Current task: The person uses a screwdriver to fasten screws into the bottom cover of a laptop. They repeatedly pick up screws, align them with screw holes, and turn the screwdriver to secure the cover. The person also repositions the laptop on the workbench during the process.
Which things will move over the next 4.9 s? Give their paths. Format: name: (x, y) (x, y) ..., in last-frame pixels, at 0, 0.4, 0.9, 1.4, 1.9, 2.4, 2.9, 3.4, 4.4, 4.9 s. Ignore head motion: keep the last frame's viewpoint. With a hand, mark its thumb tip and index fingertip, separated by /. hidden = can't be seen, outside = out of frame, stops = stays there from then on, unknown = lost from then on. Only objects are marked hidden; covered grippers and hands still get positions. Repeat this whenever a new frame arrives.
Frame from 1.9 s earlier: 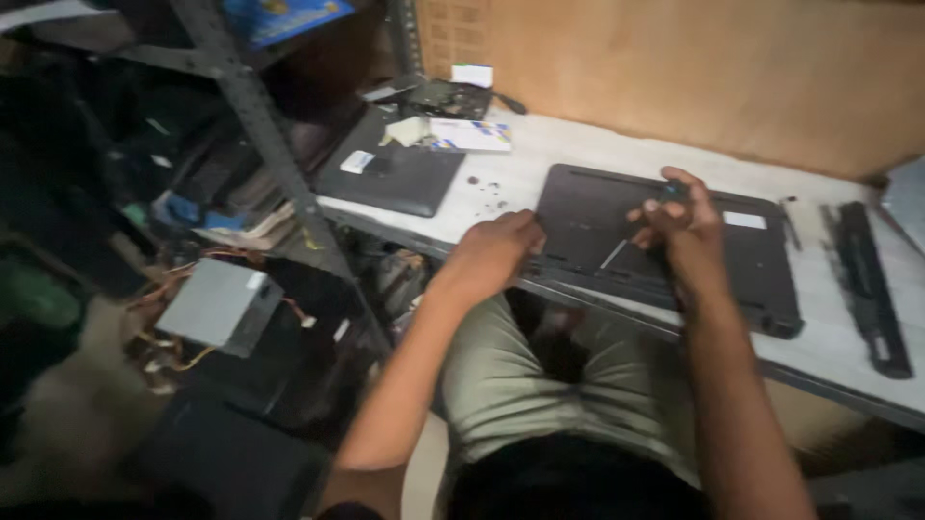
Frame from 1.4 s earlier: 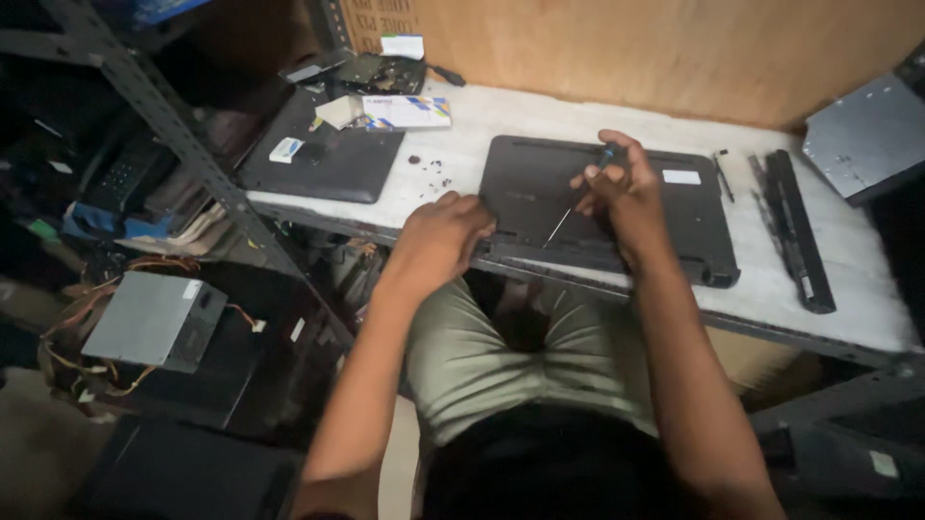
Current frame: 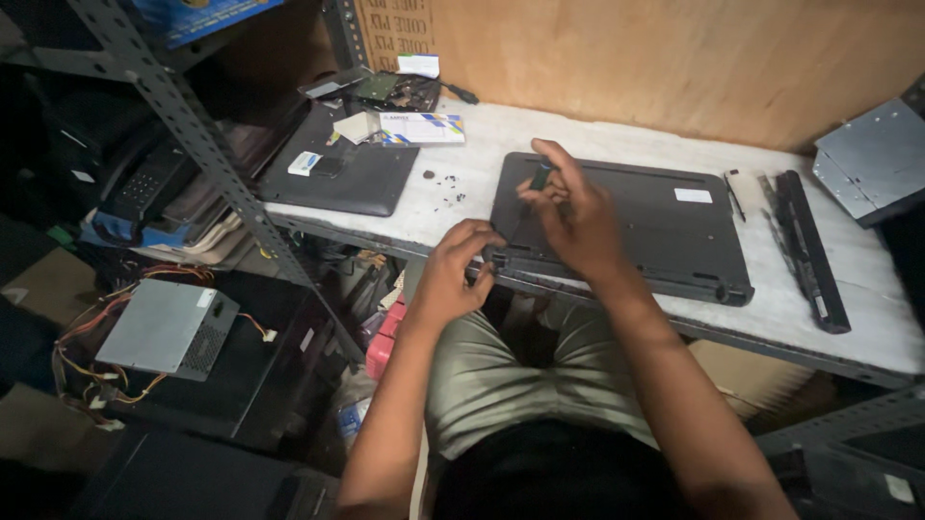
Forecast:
green-handled screwdriver: (535, 188) (528, 207) (494, 180) (488, 195) (472, 241) (460, 247) (337, 254) (450, 223) (571, 179) (570, 159)
left hand: (486, 269)/(498, 240) (483, 283)/(496, 254) (460, 246)/(469, 224) (413, 272)/(419, 247) (391, 322)/(393, 293) (370, 327)/(372, 300) (356, 280)/(355, 247) (367, 253)/(417, 227) (556, 209)/(551, 191) (487, 190)/(482, 191)
right hand: (533, 191)/(538, 140) (496, 212)/(517, 158) (476, 187)/(490, 142) (478, 186)/(510, 147) (460, 240)/(492, 195) (447, 244)/(480, 201) (339, 246)/(306, 204) (439, 229)/(434, 179) (571, 185)/(561, 142) (577, 181)/(563, 134)

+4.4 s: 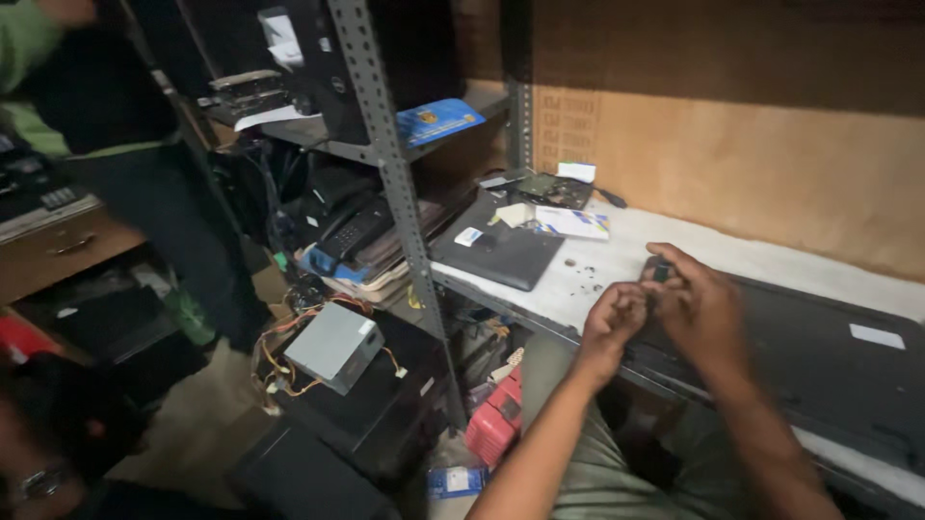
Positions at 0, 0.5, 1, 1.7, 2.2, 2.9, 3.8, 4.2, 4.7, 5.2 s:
green-handled screwdriver: (658, 282) (661, 264) (667, 253) outside outside outside outside outside outside outside
upside-down dark gray laptop with white label: (802, 361) (802, 361) (802, 361) (802, 361) (758, 349) (744, 351) (726, 346) stops
left hand: (641, 306)/(641, 290) (583, 281)/(580, 281) (576, 273)/(577, 261) (660, 298)/(660, 288) (917, 453)/outside outside outside outside outside outside
right hand: (656, 287)/(650, 248) (667, 285)/(656, 242) (670, 264)/(669, 219) outside outside outside outside outside outside outside

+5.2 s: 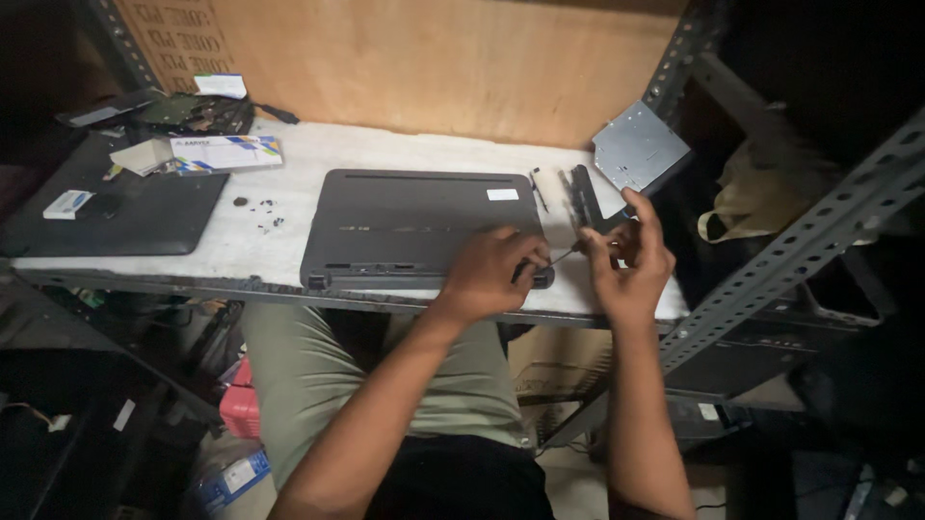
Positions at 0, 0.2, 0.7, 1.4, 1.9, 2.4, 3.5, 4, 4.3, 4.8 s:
green-handled screwdriver: (600, 231) (591, 236) (579, 227) (567, 213) (546, 205) (543, 200) (502, 187) (503, 180) (530, 177) (543, 183)
left hand: (531, 272)/(541, 254) (529, 273)/(540, 258) (531, 269)/(547, 246) (566, 250)/(548, 232) (521, 245)/(530, 225) (523, 231)/(521, 222) (191, 172)/(191, 162) (204, 199)/(208, 194) (198, 206)/(208, 195) (207, 204)/(212, 201)
right hand: (587, 227)/(627, 187) (579, 233)/(617, 194) (576, 234)/(592, 184) (580, 197)/(573, 177) (560, 193)/(563, 167) (560, 187)/(563, 160) (510, 202)/(520, 154) (501, 184)/(519, 143) (534, 176)/(560, 139) (539, 179)/(572, 155)

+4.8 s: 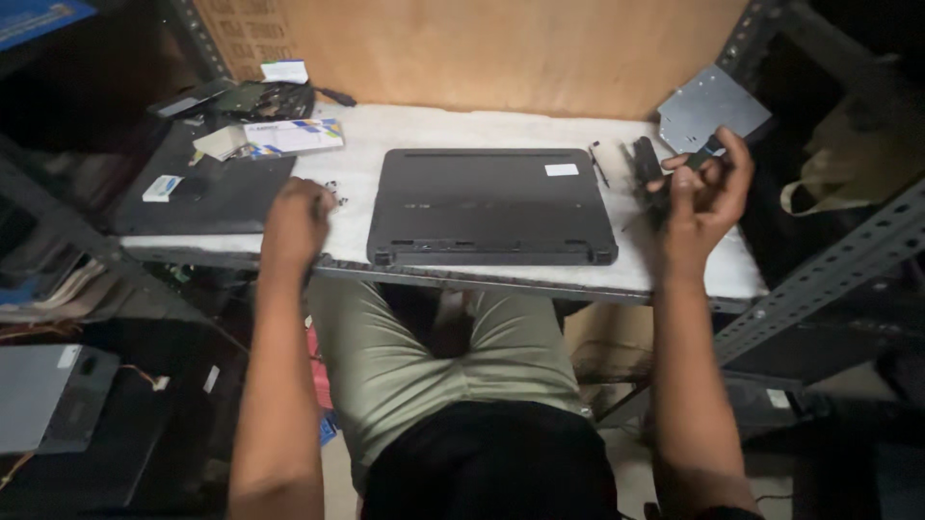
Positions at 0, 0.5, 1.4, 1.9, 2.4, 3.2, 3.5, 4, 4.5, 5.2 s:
green-handled screwdriver: (682, 170) (698, 183) (736, 202) (746, 211) (625, 214) (622, 233) (613, 223) stops
left hand: (321, 196)/(325, 193) (561, 266)/(582, 252) (551, 276)/(571, 267) (566, 287)/(580, 268) (566, 284)/(572, 251) (591, 272)/(584, 244) (590, 235)/(593, 217) (586, 244)/(579, 210) (594, 244)/(583, 201) (376, 224)/(379, 212)
right hand: (679, 166)/(721, 138) (692, 181)/(728, 153) (734, 198)/(777, 169) (737, 212)/(796, 181) (625, 217)/(655, 173) (596, 223)/(613, 193) (611, 224)/(612, 186) (603, 231)/(617, 197) (610, 226)/(618, 192) (606, 227)/(617, 180)

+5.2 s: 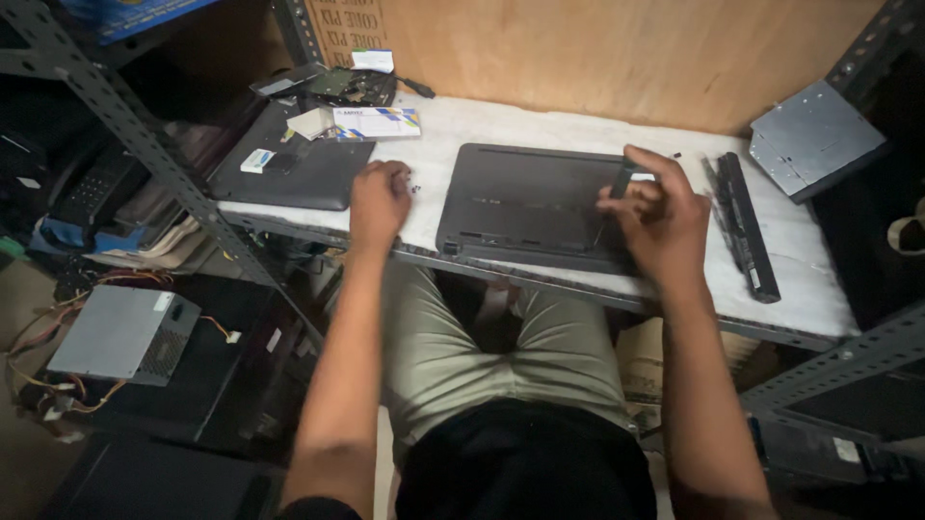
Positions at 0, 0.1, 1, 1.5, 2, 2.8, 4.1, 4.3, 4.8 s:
green-handled screwdriver: (616, 192) (610, 191) (612, 186) (622, 194) (533, 182) (542, 189) (531, 190) (529, 190) (523, 189)
left hand: (403, 181)/(407, 171) (409, 182)/(409, 176) (471, 212)/(471, 207) (506, 246)/(507, 237) (499, 251)/(504, 224) (501, 256)/(510, 234) (505, 253)/(515, 235) (505, 253)/(516, 236) (512, 242)/(512, 224)
right hand: (613, 198)/(626, 149) (606, 196)/(616, 150) (615, 203)/(621, 150) (628, 207)/(634, 160) (534, 191)/(545, 143) (520, 197)/(545, 157) (530, 191)/(536, 153) (526, 194)/(536, 157) (522, 195)/(524, 165)

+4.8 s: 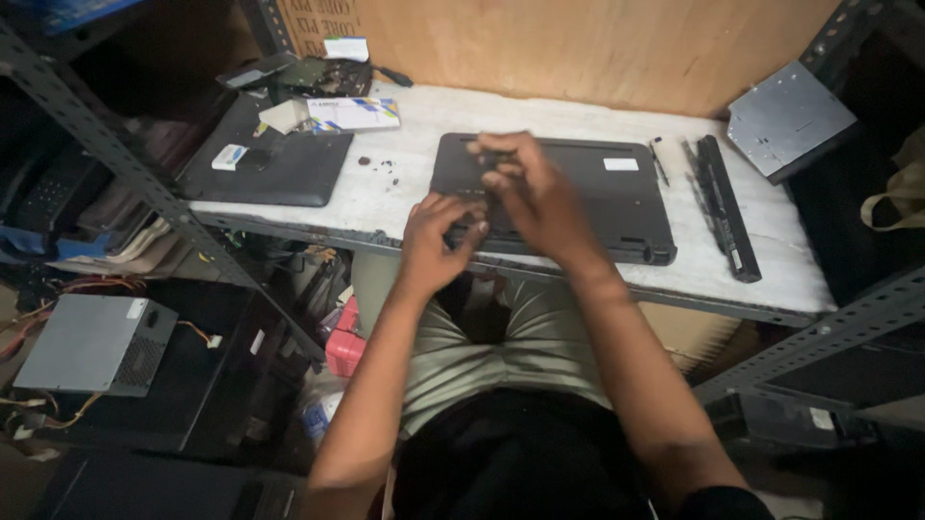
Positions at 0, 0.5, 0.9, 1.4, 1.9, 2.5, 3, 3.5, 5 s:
green-handled screwdriver: (488, 170) (491, 168) (500, 173) (493, 172) (502, 174) (498, 173) (510, 180) (593, 85) (616, 102)
left hand: (483, 227)/(482, 209) (489, 191)/(493, 168) (496, 211)/(486, 176) (493, 204)/(499, 184) (493, 208)/(487, 190) (492, 202)/(493, 198) (408, 183)/(411, 172) (393, 187)/(397, 185) (450, 177)/(452, 173)
right hand: (488, 177)/(489, 146) (492, 173)/(486, 133) (483, 174)/(495, 149) (490, 178)/(486, 142) (491, 180)/(498, 143) (488, 179)/(499, 140) (498, 189)/(513, 157) (579, 93)/(611, 43) (605, 104)/(632, 67)

